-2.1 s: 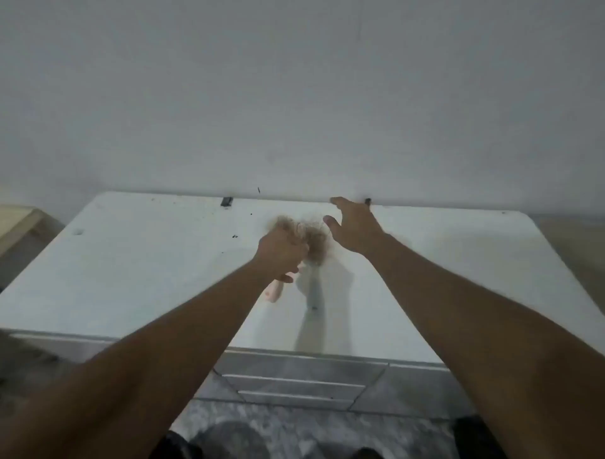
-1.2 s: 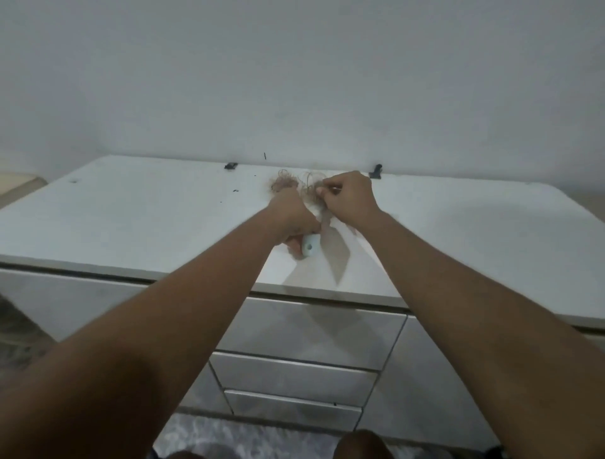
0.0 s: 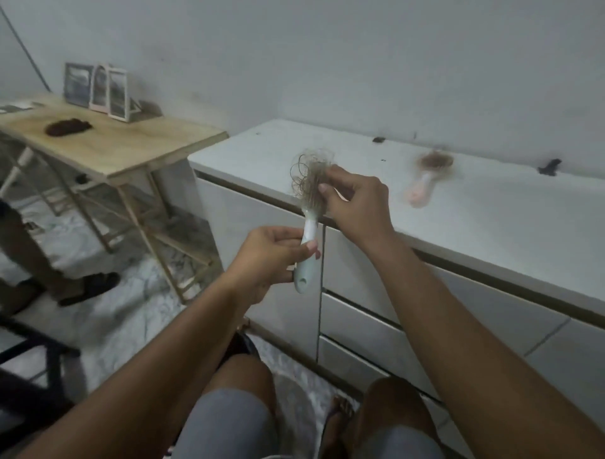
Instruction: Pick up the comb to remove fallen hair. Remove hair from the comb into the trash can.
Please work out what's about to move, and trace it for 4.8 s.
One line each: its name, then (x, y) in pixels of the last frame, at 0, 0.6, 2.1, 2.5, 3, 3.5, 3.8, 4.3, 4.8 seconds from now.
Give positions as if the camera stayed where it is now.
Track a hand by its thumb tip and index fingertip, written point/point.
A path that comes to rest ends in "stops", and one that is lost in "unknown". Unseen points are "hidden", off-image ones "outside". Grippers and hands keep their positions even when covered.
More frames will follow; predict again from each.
mint green hairbrush: (310, 220) (186, 299) (164, 378) (163, 392) (162, 416) (164, 403) (159, 400) (143, 395) (155, 396)
tangle of brown hair: (311, 178) (188, 267) (175, 357) (177, 358) (190, 343) hidden hidden hidden hidden
left hand: (314, 244)/(311, 240) (198, 319)/(197, 315) (166, 397)/(174, 387) (163, 412)/(174, 403) (167, 431)/(173, 428) (169, 419)/(175, 414) (163, 417)/(170, 411) (146, 409)/(157, 399) (160, 411)/(170, 404)
right hand: (325, 188)/(321, 173) (201, 262)/(198, 253) (188, 348)/(190, 348) (190, 333)/(191, 336) (205, 309)/(205, 309) (180, 381)/(172, 357) (188, 352)/(187, 348) (227, 371)/(226, 374) (198, 389)/(195, 326)

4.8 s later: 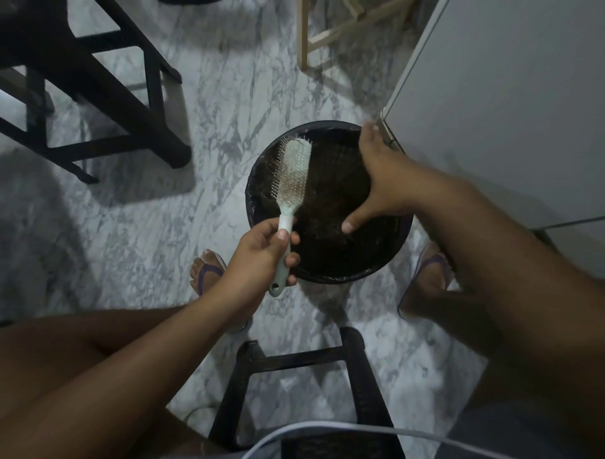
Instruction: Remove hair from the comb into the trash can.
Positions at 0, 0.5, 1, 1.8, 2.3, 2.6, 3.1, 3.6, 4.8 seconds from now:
mint green hairbrush: (287, 212) (293, 211) (302, 206) (299, 226) (288, 211) (295, 211) (298, 207) (265, 193) (302, 214)
left hand: (286, 231)/(299, 226) (294, 228)/(304, 223) (298, 228)/(311, 223) (294, 245)/(308, 243) (286, 232)/(299, 229) (293, 232)/(306, 227) (294, 228)/(308, 224) (268, 218)/(284, 205) (299, 234)/(309, 227)
right hand: (345, 231)/(362, 121) (314, 199)/(309, 165) (338, 160)/(333, 155) (399, 134)/(392, 137) (349, 249)/(364, 172) (315, 213)/(335, 140) (340, 155)/(337, 164) (374, 177)/(374, 191) (318, 156)/(320, 123)

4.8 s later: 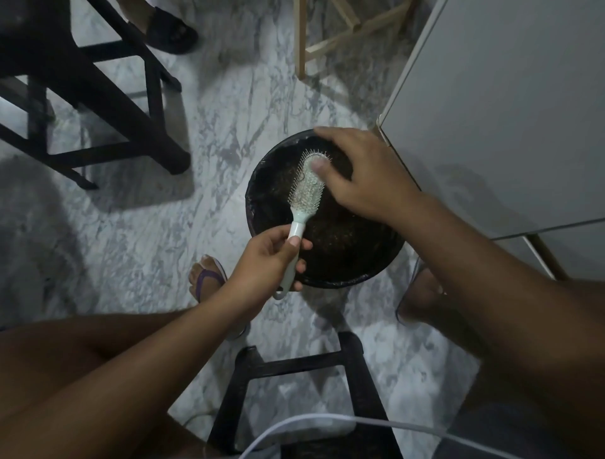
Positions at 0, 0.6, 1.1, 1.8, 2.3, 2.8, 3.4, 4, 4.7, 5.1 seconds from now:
mint green hairbrush: (300, 219) (307, 221) (300, 215) (277, 210) (278, 206) (289, 211) (295, 207) (292, 201) (298, 203) (287, 208)
left hand: (297, 238)/(307, 231) (300, 243)/(310, 224) (294, 237)/(301, 221) (277, 224)/(292, 230) (277, 223)/(290, 226) (287, 230)/(296, 226) (292, 230)/(304, 212) (290, 227)/(300, 214) (291, 230)/(300, 206) (287, 227)/(296, 221)
right hand: (316, 162)/(317, 130) (332, 138)/(333, 143) (312, 171)/(304, 119) (390, 103)/(389, 100) (328, 215)/(329, 177) (340, 184)/(324, 155) (299, 197)/(304, 179) (360, 107)/(359, 115) (316, 148)/(317, 136) (401, 56)/(397, 60)

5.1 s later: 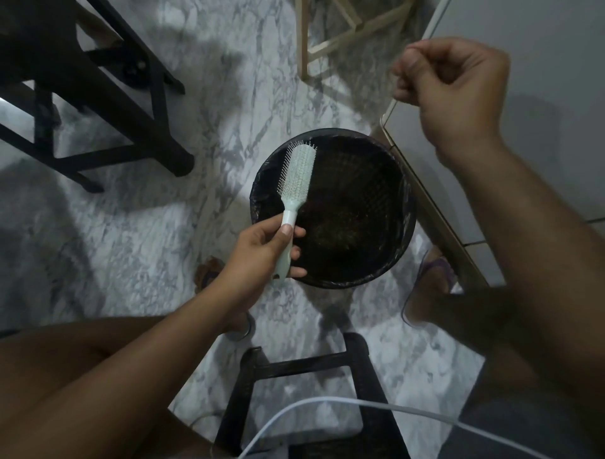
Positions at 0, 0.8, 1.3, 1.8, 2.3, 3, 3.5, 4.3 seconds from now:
mint green hairbrush: (291, 208) (295, 205) (297, 207) (297, 206) (303, 206) (298, 199) (302, 201) (306, 192)
left hand: (291, 228)/(301, 222) (294, 224)/(302, 211) (293, 228)/(302, 217) (292, 225)/(303, 212) (296, 229)/(306, 212) stops
right hand: (406, 55)/(401, 59) (348, 190)/(346, 183) (347, 192)/(336, 174) (304, 191)/(304, 166) (315, 169)/(316, 171) (344, 175)/(346, 163) (303, 186)/(301, 177) (353, 124)/(347, 108)

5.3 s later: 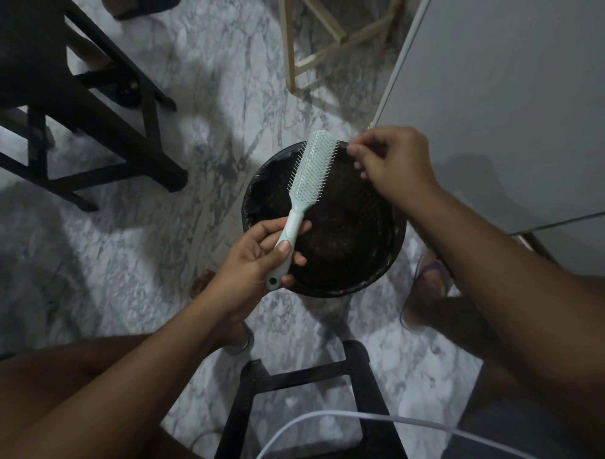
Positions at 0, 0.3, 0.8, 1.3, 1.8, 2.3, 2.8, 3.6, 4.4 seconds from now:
mint green hairbrush: (299, 207) (289, 195) (301, 211) (308, 213) (295, 211) (292, 212) (299, 248) (300, 242) (295, 229)
left hand: (289, 245)/(296, 225) (283, 236)/(291, 215) (291, 248)/(297, 229) (294, 249)/(302, 230) (286, 247)/(294, 229) (285, 246)/(291, 228) (297, 282)/(306, 256) (295, 252)/(311, 245) (288, 249)/(306, 237)
right hand: (351, 146)/(349, 146) (349, 215)/(346, 218) (317, 140)/(315, 128) (338, 129)/(337, 134) (310, 204)/(321, 203) (321, 171)/(320, 164) (318, 205)/(328, 210) (314, 199)/(317, 188) (348, 184)/(345, 185)

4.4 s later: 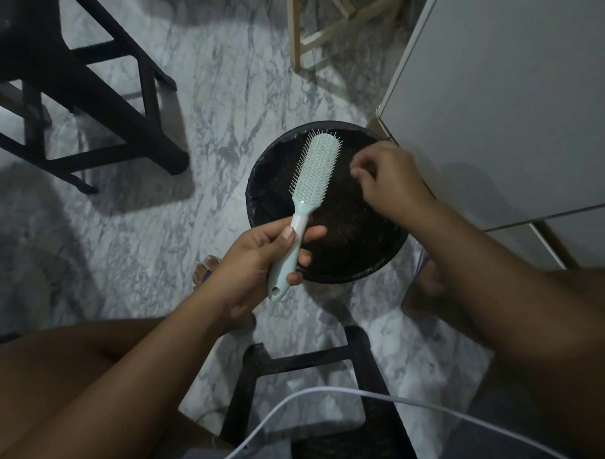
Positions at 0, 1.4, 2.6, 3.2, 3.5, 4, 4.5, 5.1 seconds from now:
mint green hairbrush: (302, 212) (307, 213) (309, 225) (302, 213) (284, 196) (293, 205) (300, 213) (299, 209)
left hand: (296, 233)/(314, 221) (297, 237)/(319, 222) (300, 246)/(317, 230) (294, 235)/(310, 219) (281, 220)/(300, 203) (288, 229)/(303, 212) (294, 234)/(313, 219) (292, 230)/(309, 215)
right hand: (357, 167)/(354, 168) (351, 134)/(350, 141) (333, 157)/(344, 160) (355, 172)/(349, 183) (360, 218)/(358, 223) (328, 130)/(328, 109) (316, 171)/(326, 165) (370, 129)/(365, 139)

